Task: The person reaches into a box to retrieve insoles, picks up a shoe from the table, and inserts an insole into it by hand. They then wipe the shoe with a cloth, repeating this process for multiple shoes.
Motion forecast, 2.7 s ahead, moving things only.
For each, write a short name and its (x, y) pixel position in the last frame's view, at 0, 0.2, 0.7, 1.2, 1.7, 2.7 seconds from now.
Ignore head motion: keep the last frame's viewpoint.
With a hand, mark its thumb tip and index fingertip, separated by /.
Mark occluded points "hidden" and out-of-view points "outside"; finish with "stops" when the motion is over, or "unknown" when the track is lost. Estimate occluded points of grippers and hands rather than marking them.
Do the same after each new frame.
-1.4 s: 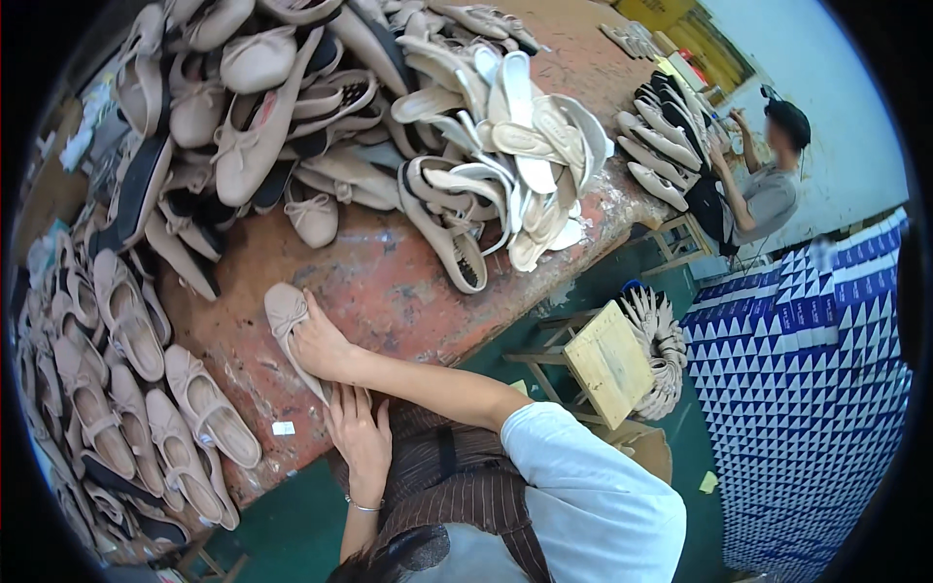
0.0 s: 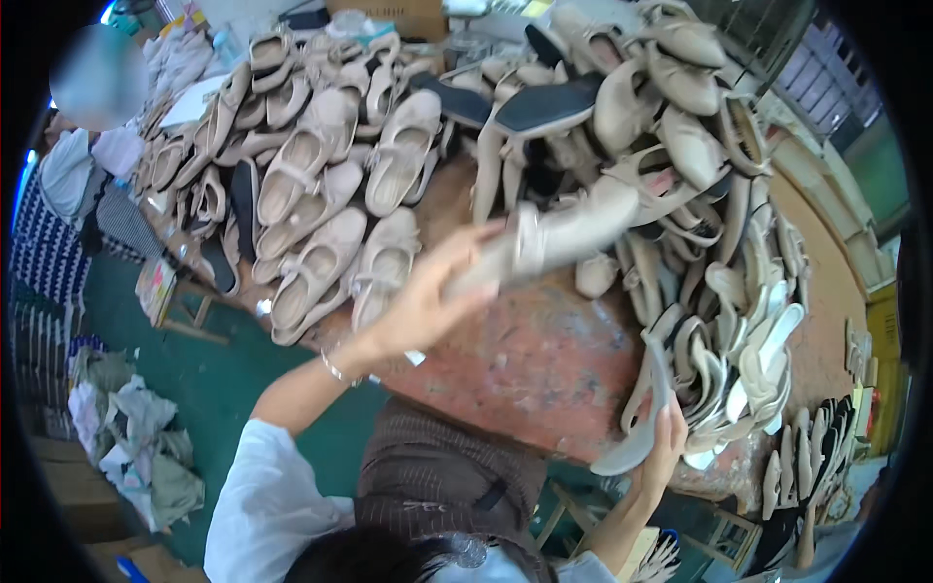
beige ballet flat with bow and strap: (542, 242) (487, 379) (480, 380) (477, 381) (479, 384) (498, 343)
beige insole with white underside: (646, 412) (590, 384) (488, 377) (478, 379) (481, 384) (488, 386)
left hand: (501, 283)/(501, 265) (425, 400)/(431, 392) (428, 385)/(409, 349) (430, 386)/(413, 354) (421, 357)/(414, 358) (492, 439)/(499, 411)
right hand: (660, 409)/(651, 386) (599, 412)/(597, 386) (481, 394)/(474, 382) (465, 395)/(451, 382) (459, 397)/(443, 375) (494, 401)/(500, 371)

